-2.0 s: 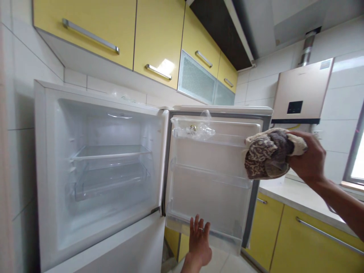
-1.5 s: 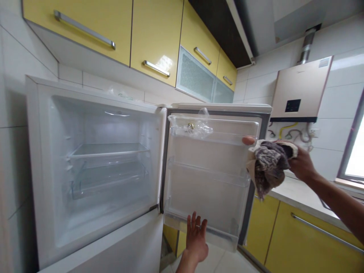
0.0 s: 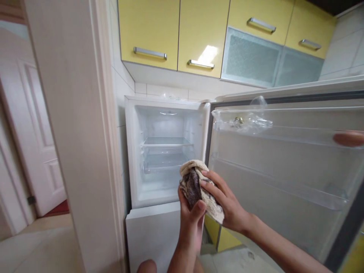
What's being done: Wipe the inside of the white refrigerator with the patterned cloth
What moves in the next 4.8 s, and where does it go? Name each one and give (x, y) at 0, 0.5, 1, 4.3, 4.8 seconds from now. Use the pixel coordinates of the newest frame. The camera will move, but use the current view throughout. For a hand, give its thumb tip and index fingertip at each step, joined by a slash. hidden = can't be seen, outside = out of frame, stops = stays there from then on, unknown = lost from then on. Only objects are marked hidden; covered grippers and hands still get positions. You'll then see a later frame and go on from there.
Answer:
brown and cream patterned cloth: (198, 188) (168, 203) (165, 218) hidden hidden
left hand: (200, 201)/(189, 180) (164, 203)/(155, 193) (157, 217)/(160, 199) unknown
right hand: (205, 204)/(201, 183) (184, 237)/(182, 187) (162, 223)/(166, 184) unknown

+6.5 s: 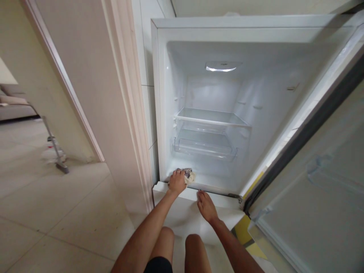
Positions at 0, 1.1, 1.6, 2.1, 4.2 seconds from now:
brown and cream patterned cloth: (187, 176) hidden (191, 196) (198, 195) hidden
right hand: (201, 201)/(196, 193) (201, 200)/(199, 191) (187, 223)/(191, 189) (196, 193)/(201, 183) unknown

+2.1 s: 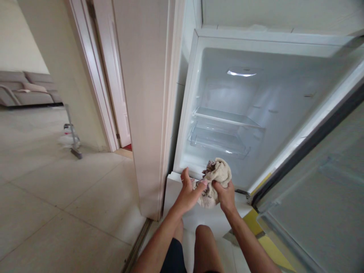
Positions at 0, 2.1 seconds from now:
left hand: (200, 179)/(186, 167) (183, 144)/(174, 142)

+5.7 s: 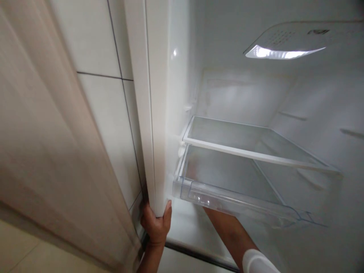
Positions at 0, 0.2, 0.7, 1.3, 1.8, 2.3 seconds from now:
brown and cream patterned cloth: hidden hidden (179, 214) outside outside hidden
left hand: (166, 200)/(152, 198) (167, 199)/(153, 197) (168, 201)/(157, 195) (158, 236)/(155, 229) unknown

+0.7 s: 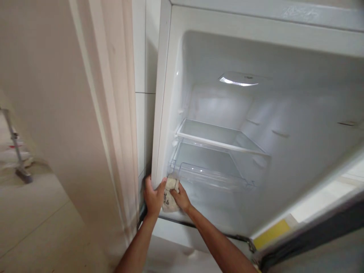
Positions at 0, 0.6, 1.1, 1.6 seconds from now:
brown and cream patterned cloth: (171, 194) outside outside outside
left hand: (163, 178)/(155, 176) (156, 199)/(153, 196) outside outside/(202, 263)
right hand: (170, 189)/(169, 183) outside/(172, 267) outside/(200, 270) outside

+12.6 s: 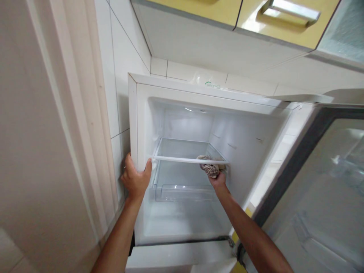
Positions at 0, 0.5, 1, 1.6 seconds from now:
brown and cream patterned cloth: (210, 167) (205, 165) (197, 163) (162, 124)

